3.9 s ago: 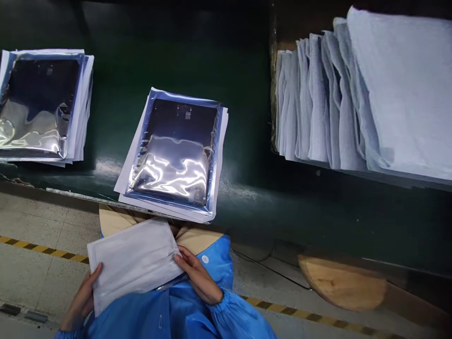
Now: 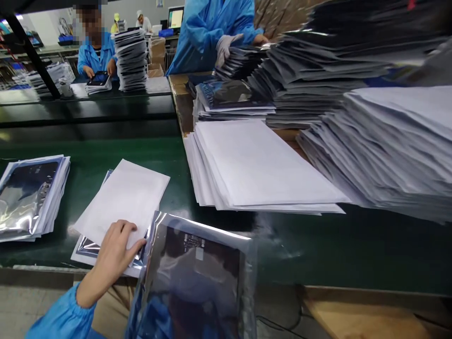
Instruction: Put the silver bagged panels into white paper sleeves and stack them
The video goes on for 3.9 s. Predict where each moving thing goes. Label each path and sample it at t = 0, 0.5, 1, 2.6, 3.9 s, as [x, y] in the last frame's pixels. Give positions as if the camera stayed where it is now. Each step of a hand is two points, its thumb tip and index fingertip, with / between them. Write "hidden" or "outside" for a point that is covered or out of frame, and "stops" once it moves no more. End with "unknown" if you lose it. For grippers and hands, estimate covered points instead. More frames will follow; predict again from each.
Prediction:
white paper sleeve: [124, 202] [136, 196] [119, 213] [86, 310] outside
left hand: [138, 233]/[133, 227] [116, 237]/[121, 231] [90, 262]/[86, 258] outside outside

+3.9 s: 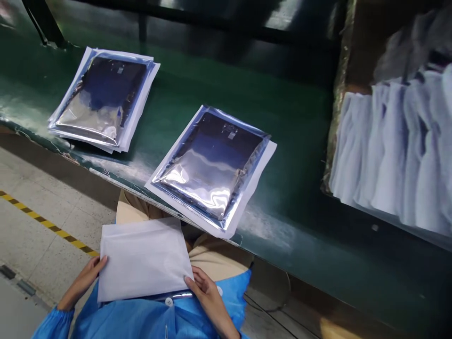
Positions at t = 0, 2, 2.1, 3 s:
silver bagged panel: [210, 168] [210, 168] [210, 168] [220, 153]

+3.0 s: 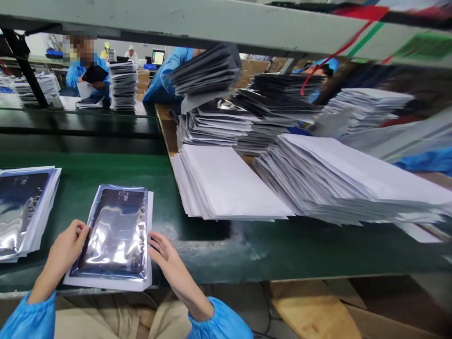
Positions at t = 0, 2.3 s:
silver bagged panel: [114, 232] [155, 283]
left hand: [90, 228]/[87, 232] [82, 295]/[84, 287]
right hand: [149, 252]/[151, 236] [179, 296]/[184, 279]

